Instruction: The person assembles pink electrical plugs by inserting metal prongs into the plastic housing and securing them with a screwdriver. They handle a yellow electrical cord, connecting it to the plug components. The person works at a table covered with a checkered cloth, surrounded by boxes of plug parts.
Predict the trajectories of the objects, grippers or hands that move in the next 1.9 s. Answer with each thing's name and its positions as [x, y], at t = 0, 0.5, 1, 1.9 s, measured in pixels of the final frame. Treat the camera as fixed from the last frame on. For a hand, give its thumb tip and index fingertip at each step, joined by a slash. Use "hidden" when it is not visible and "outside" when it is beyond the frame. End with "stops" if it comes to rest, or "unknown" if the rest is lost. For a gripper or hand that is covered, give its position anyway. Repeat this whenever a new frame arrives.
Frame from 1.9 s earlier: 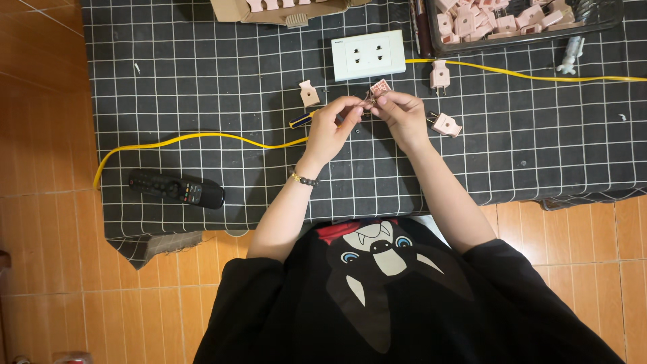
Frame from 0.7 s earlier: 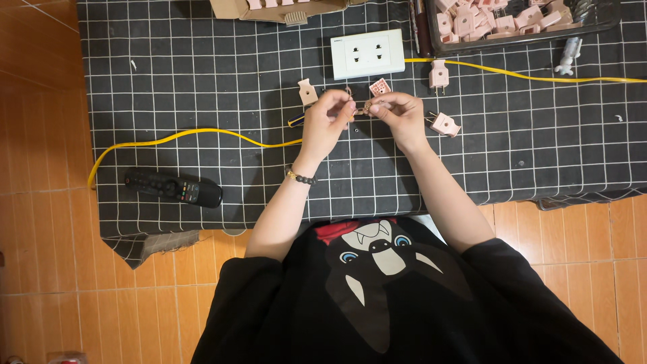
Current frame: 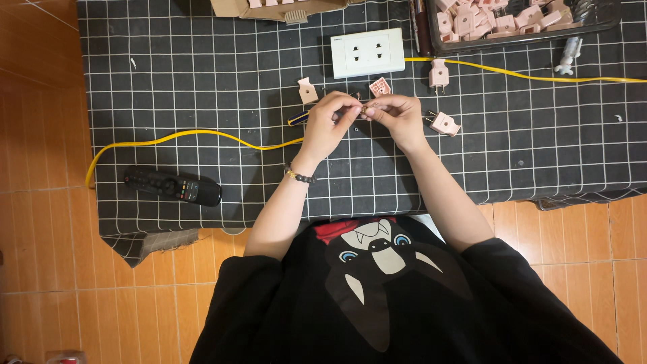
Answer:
left hand: [361, 104]/[365, 102] [357, 106]/[358, 108] [354, 109]/[355, 112] [247, 230]/[244, 227]

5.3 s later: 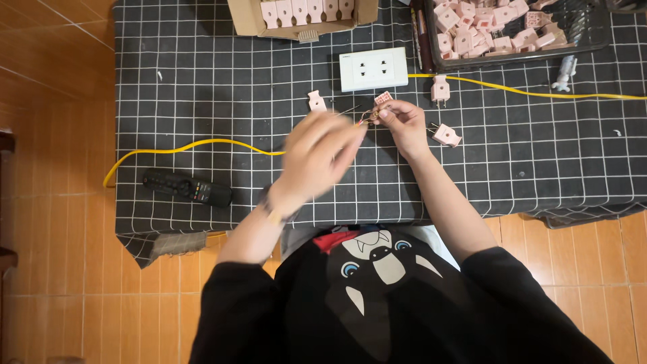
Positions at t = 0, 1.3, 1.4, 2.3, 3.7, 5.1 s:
yellow and blue screwdriver: hidden [316, 109] [315, 94] [328, 112] [330, 112] [269, 94]
metal plug prong: [378, 112] [389, 100] [388, 101] [383, 106] [377, 115] [381, 108]
left hand: [356, 139]/[364, 139] [309, 110]/[314, 102] [299, 94]/[306, 90] [330, 110]/[327, 106] [327, 112]/[333, 98] [310, 95]/[309, 81]
right hand: [376, 106]/[376, 103] [386, 97]/[386, 93] [385, 98]/[384, 94] [381, 102]/[379, 100] [371, 108]/[372, 106] [378, 104]/[377, 104]

